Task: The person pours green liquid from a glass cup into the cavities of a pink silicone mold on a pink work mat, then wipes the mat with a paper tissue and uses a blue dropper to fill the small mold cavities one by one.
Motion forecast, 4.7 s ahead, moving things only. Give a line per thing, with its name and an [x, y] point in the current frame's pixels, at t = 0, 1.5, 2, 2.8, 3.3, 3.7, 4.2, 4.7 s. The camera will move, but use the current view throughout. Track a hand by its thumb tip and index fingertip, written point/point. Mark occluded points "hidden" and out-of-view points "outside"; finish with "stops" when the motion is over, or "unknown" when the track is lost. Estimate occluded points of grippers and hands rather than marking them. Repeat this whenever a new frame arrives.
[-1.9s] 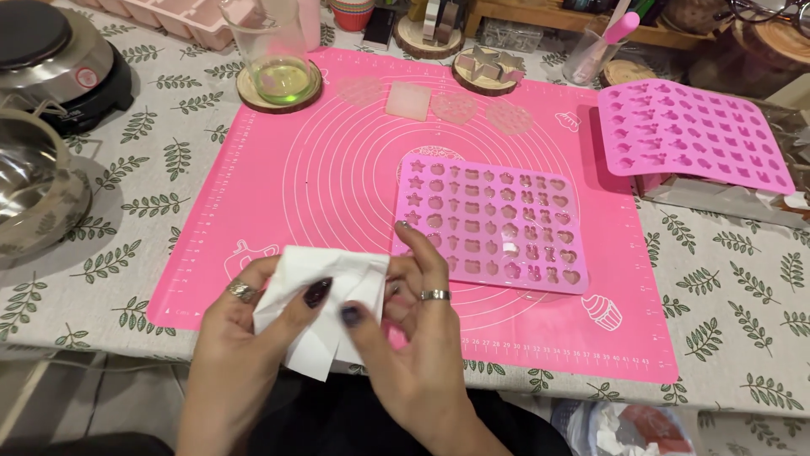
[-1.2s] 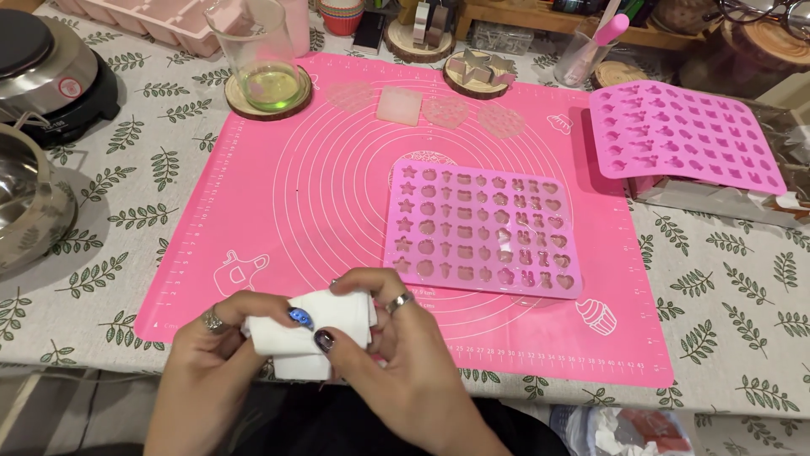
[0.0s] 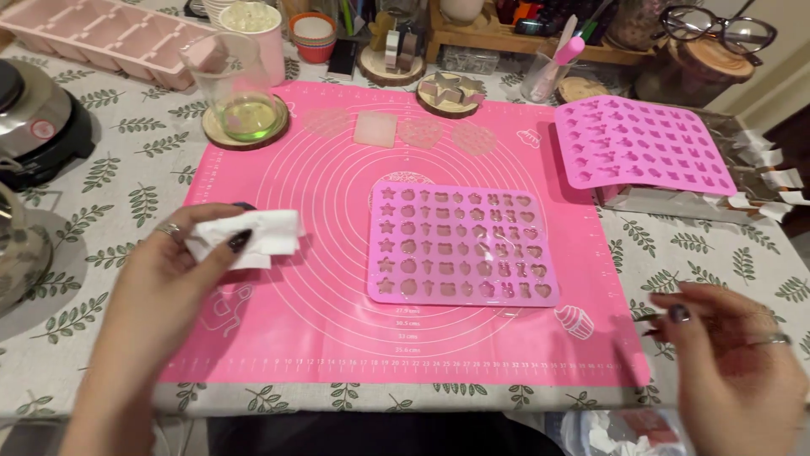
white paper tissue: [251, 237] [278, 223] [263, 221] [277, 228] stops
left hand: [240, 247]/[246, 218] [275, 231]/[270, 192] [250, 242]/[248, 185] [300, 164]/[291, 109] [285, 141]/[285, 112] [285, 144]/[281, 108] stops
right hand: [674, 317]/[679, 292] [598, 234]/[600, 208] [575, 216]/[578, 191] [564, 151]/[565, 134] outside outside outside outside

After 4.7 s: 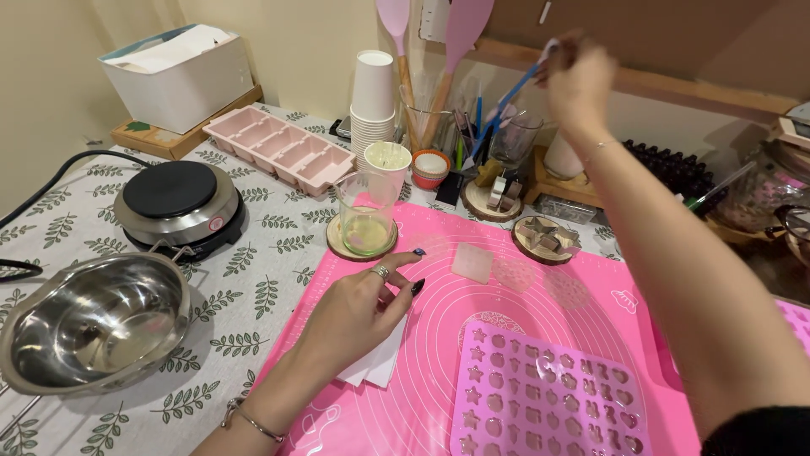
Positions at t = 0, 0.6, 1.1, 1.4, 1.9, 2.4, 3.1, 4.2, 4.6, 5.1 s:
blue tool with white tip: [511, 96] [485, 128] [478, 136] [478, 136] [478, 136] hidden hidden hidden hidden hidden
blue tool with white tip: hidden hidden [498, 110] [506, 94] [716, 284] [703, 396] [688, 381] [683, 373] [682, 375] [684, 386]
left hand: [408, 293]/[413, 258] [412, 294]/[417, 258] [414, 296]/[418, 259] [412, 298]/[418, 261] [407, 290]/[412, 248] [432, 309]/[440, 273] [432, 312]/[442, 277] stops
right hand: [560, 47]/[552, 48] [514, 95]/[511, 85] [506, 96]/[498, 94] [527, 65]/[520, 62] [765, 325]/[739, 291] [756, 433]/[747, 405] [752, 415]/[734, 387] [748, 403]/[726, 375] [744, 404]/[722, 377] [749, 417]/[728, 388]

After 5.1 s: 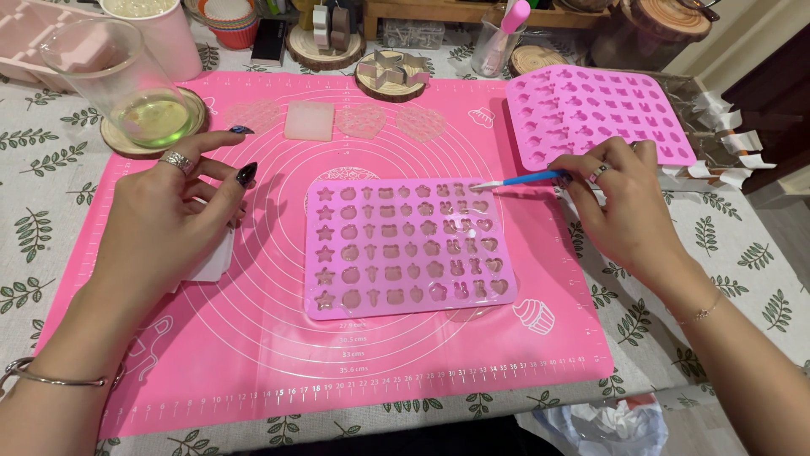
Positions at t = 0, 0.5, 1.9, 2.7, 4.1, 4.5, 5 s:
blue tool with white tip: [524, 179] [526, 186] [536, 223] [543, 246] [553, 284] [502, 173] [503, 177]
left hand: [235, 183]/[236, 139] [234, 183]/[235, 138] [235, 185]/[238, 144] [234, 188]/[238, 147] [240, 190]/[243, 152] [235, 190]/[238, 152] [240, 193]/[247, 156]
right hand: [574, 187]/[557, 167] [576, 196]/[560, 176] [592, 237]/[572, 213] [601, 261]/[580, 235] [617, 301]/[597, 274] [554, 185]/[538, 168] [549, 184]/[532, 168]

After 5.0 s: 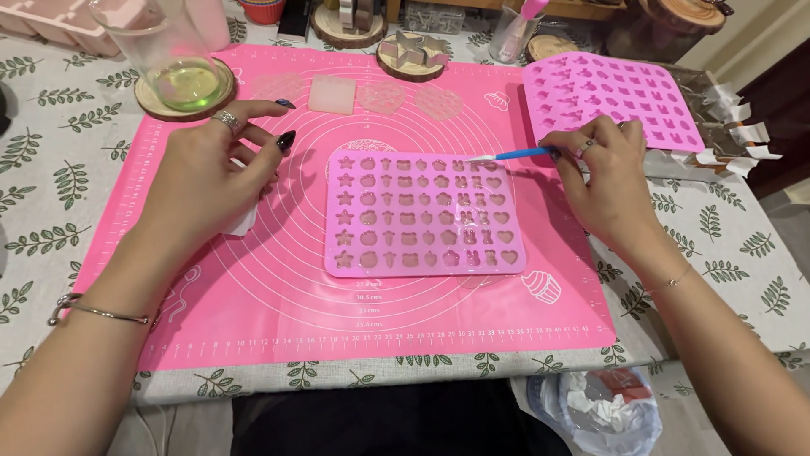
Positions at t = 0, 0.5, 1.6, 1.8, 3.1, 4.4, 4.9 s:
blue tool with white tip: [519, 153] [517, 176] [515, 209] [517, 212] [528, 222] [479, 146] [477, 166]
left hand: [274, 149]/[281, 116] [278, 155]/[288, 126] [292, 217]/[286, 184] [288, 218]/[284, 188] [294, 228]/[292, 194] stops
right hand: [563, 161]/[547, 145] [564, 183]/[547, 165] [564, 219]/[549, 203] [566, 223]/[551, 205] [578, 236]/[564, 216] [521, 150]/[507, 137] [520, 170]/[505, 157]

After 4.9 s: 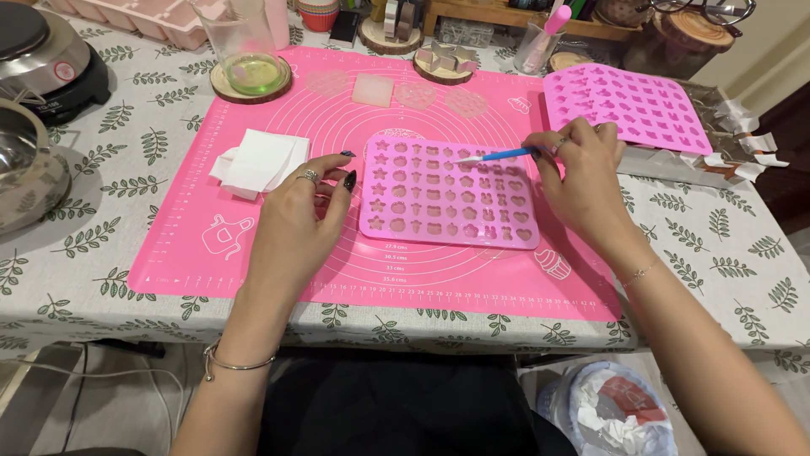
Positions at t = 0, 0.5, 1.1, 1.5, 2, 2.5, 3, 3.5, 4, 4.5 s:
blue tool with white tip: [501, 155] [506, 179] [512, 210] [515, 228] [531, 198] [522, 150] [520, 177] [526, 226] [501, 155] [474, 138]
right hand: [541, 160]/[527, 147] [550, 185]/[535, 170] [560, 217]/[541, 202] [565, 238]/[546, 220] [577, 210]/[562, 193] [563, 159]/[551, 145] [565, 186]/[551, 170] [579, 238]/[563, 221] [543, 164]/[531, 149] [514, 143]/[499, 132]

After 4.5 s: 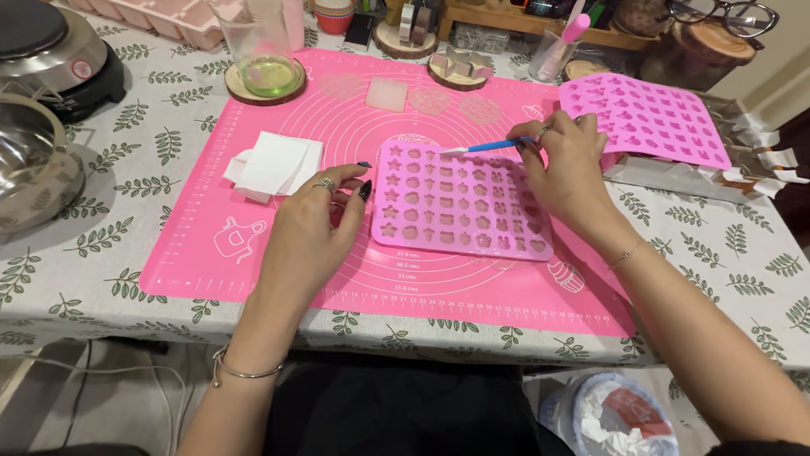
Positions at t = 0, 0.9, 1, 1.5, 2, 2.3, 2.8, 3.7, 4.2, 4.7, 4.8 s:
blue tool with white tip: [489, 146] [492, 214] [492, 219] [510, 225] [507, 260] [534, 261] [513, 247] [528, 256] [522, 243] [494, 241] [506, 241]
right hand: [528, 152]/[514, 141] [542, 223]/[524, 206] [544, 229]/[525, 212] [551, 248]/[542, 229] [539, 291]/[539, 268] [569, 295]/[570, 270] [556, 279]/[555, 254] [559, 290]/[561, 270] [556, 272]/[559, 253] [518, 270]/[522, 253] [531, 270]/[535, 254]

